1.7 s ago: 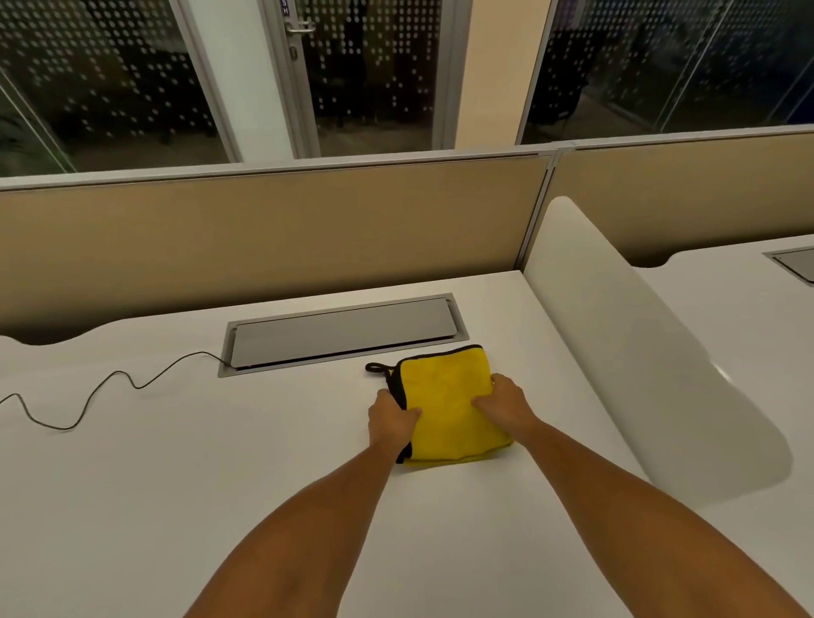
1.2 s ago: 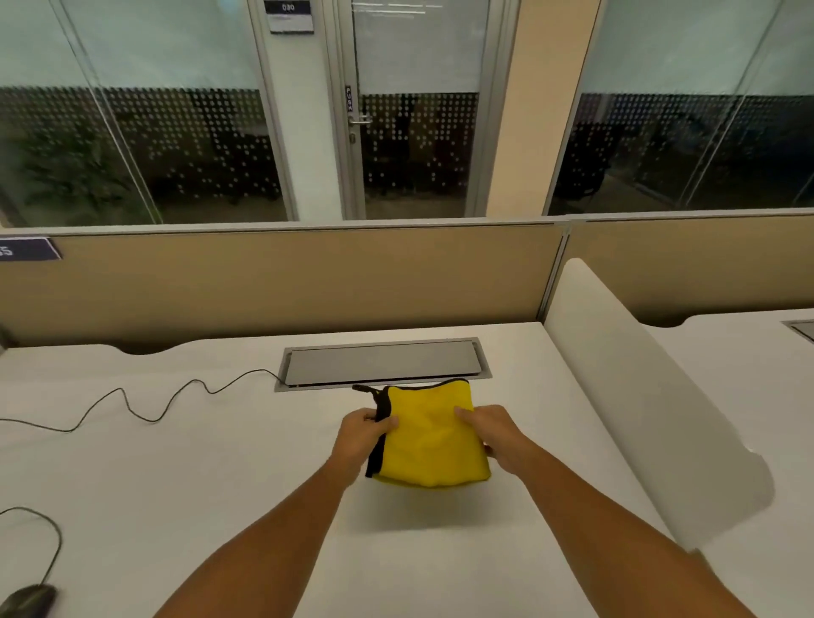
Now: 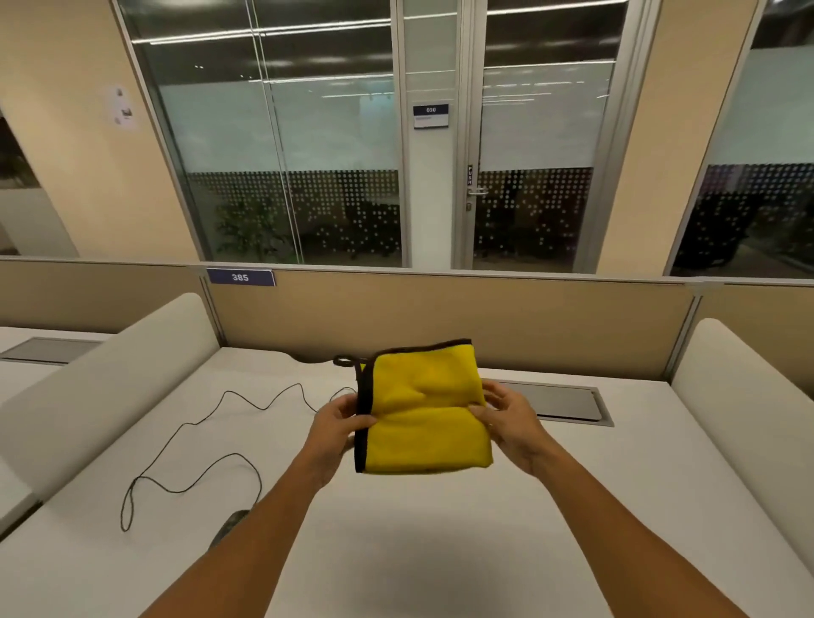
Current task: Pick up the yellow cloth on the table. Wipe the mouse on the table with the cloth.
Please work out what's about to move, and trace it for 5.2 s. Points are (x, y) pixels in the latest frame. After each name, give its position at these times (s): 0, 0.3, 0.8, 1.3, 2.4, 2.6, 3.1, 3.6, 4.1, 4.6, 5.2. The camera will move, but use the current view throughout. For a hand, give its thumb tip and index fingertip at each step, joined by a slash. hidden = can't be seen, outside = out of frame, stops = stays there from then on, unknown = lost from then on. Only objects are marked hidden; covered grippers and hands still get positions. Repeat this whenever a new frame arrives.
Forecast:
yellow cloth with black trim: (422, 409) (382, 423) (368, 445) (366, 417) (321, 480) (328, 497) (320, 516) (303, 521) (271, 529) (259, 535) (242, 543)
left hand: (371, 416)/(372, 398) (328, 402)/(330, 399) (341, 426)/(351, 418) (357, 403)/(359, 400) (285, 487)/(288, 480) (246, 504)/(242, 513) (232, 564)/(195, 556) (237, 564)/(212, 552) stops
right hand: (470, 401)/(468, 384) (443, 400)/(438, 406) (421, 399)/(416, 387) (436, 413)/(404, 441) (326, 462)/(333, 466) (325, 473)/(338, 475) (303, 483)/(328, 471) (287, 497)/(309, 455) (256, 513)/(257, 491) (251, 538)/(232, 519) (249, 550)/(229, 525)

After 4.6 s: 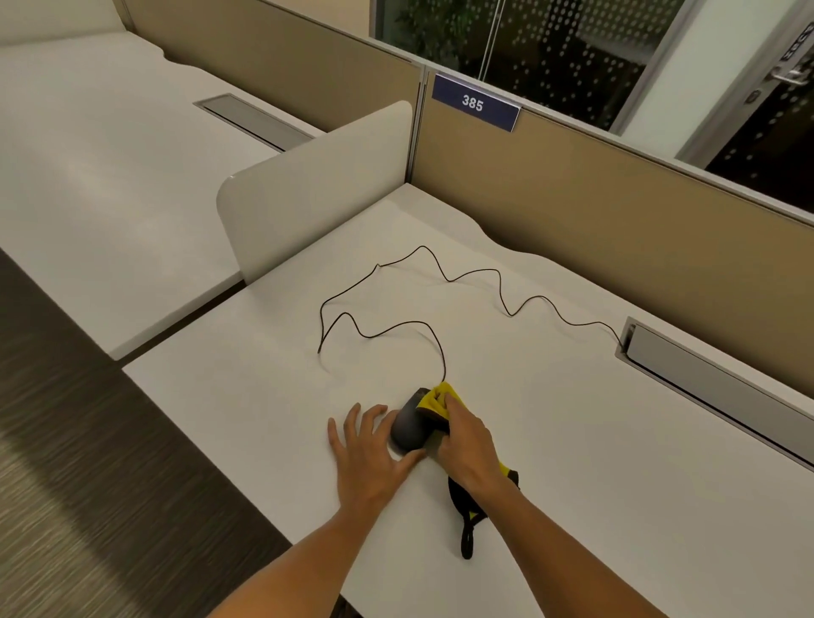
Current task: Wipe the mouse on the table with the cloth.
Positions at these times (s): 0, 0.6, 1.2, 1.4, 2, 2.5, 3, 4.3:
yellow cloth with black trim: (458, 440) (443, 442) (485, 423) (460, 399) (439, 412) (445, 423) (456, 434) (463, 447)
right hand: (449, 438)/(432, 408) (452, 455)/(430, 414) (485, 399)/(471, 374) (461, 395)/(444, 369) (446, 417)/(428, 403) (430, 441)/(410, 422) (453, 450)/(426, 449) (452, 409)/(452, 404)

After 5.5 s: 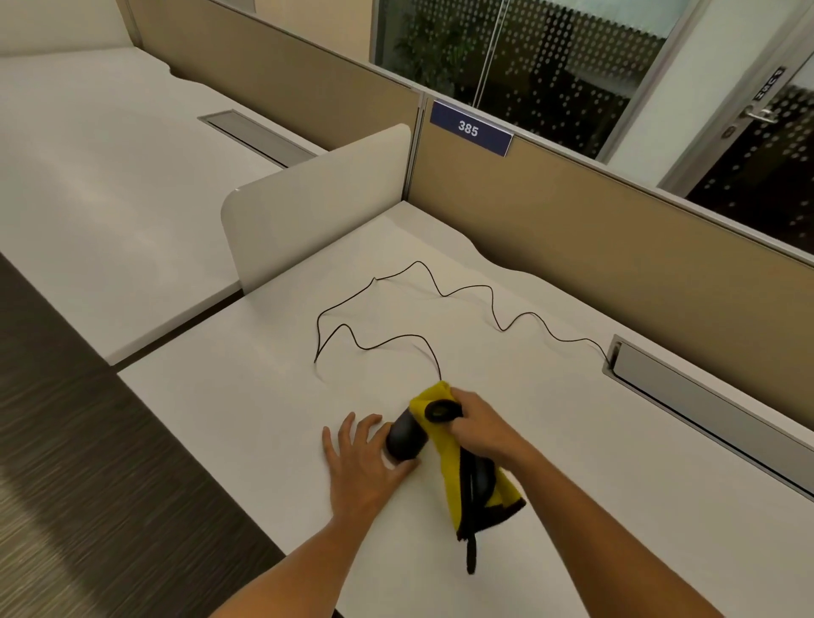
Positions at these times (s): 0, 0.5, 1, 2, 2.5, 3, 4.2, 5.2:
yellow cloth with black trim: (463, 461) (439, 418) (445, 426) (466, 418) (446, 417) (462, 413) (459, 432) (433, 422)
right hand: (454, 428)/(429, 404) (442, 413)/(428, 400) (414, 440)/(396, 435) (470, 408)/(437, 406) (448, 406)/(430, 405) (463, 404)/(453, 400) (463, 397)/(457, 371) (435, 433)/(423, 391)

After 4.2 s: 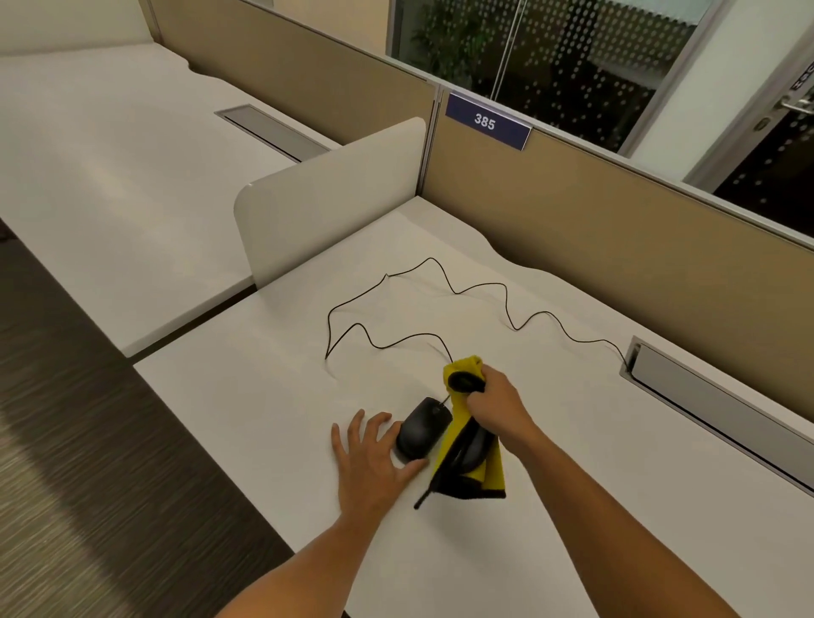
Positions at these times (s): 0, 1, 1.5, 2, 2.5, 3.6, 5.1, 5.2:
yellow cloth with black trim: (469, 433) (443, 422) (454, 411) (461, 420) (450, 431) (577, 494) (516, 495) (508, 490)
right hand: (475, 398)/(468, 371) (445, 434)/(433, 390) (454, 411)/(450, 379) (460, 408)/(463, 387) (447, 415)/(438, 406) (578, 459)/(564, 438) (519, 504)/(494, 495) (513, 498)/(498, 482)

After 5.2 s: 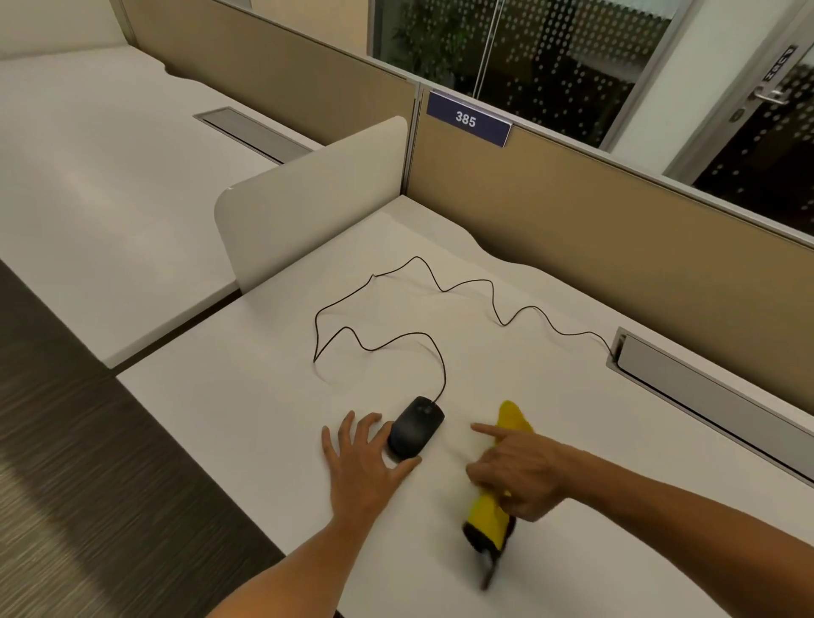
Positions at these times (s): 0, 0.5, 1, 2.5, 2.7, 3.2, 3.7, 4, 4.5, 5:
yellow cloth with black trim: (499, 484) (505, 431) (476, 438) (472, 423) (464, 430) (462, 429) (494, 449) (485, 471) (479, 487) (521, 516)
right hand: (503, 492)/(488, 477) (467, 403)/(462, 387) (428, 413)/(424, 408) (432, 393)/(418, 384) (422, 401)/(412, 396) (421, 400)/(397, 386) (474, 396)/(453, 384) (460, 420)/(454, 417) (438, 440)/(416, 424) (498, 447)/(497, 421)

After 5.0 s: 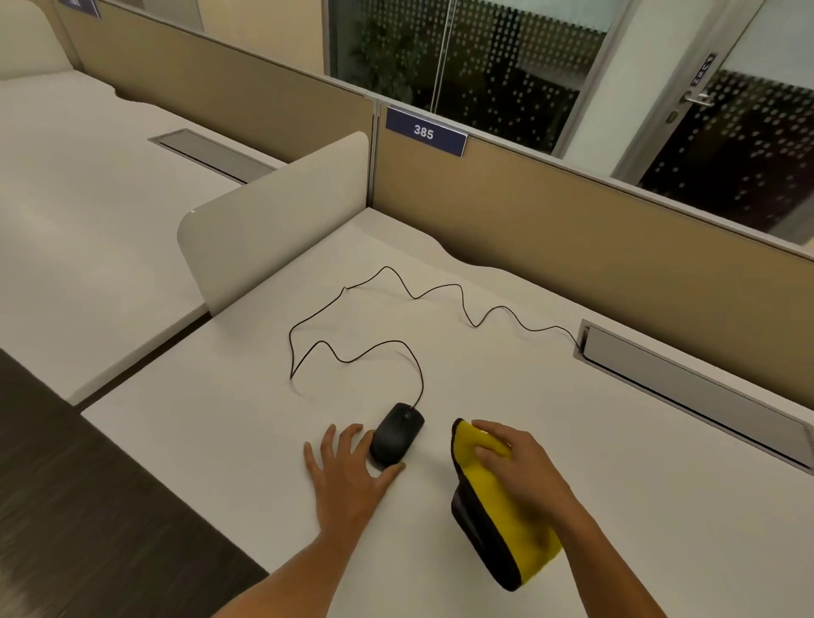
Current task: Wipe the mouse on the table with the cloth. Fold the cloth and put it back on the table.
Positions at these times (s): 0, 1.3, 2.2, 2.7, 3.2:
yellow cloth with black trim: (504, 507) (729, 609) outside outside outside
left hand: (401, 465)/(375, 444) (775, 610)/(771, 578) outside/(748, 562) (758, 525)/(744, 498) (757, 491)/(745, 467)
right hand: (478, 443)/(475, 419) (783, 571)/(709, 551) outside outside outside

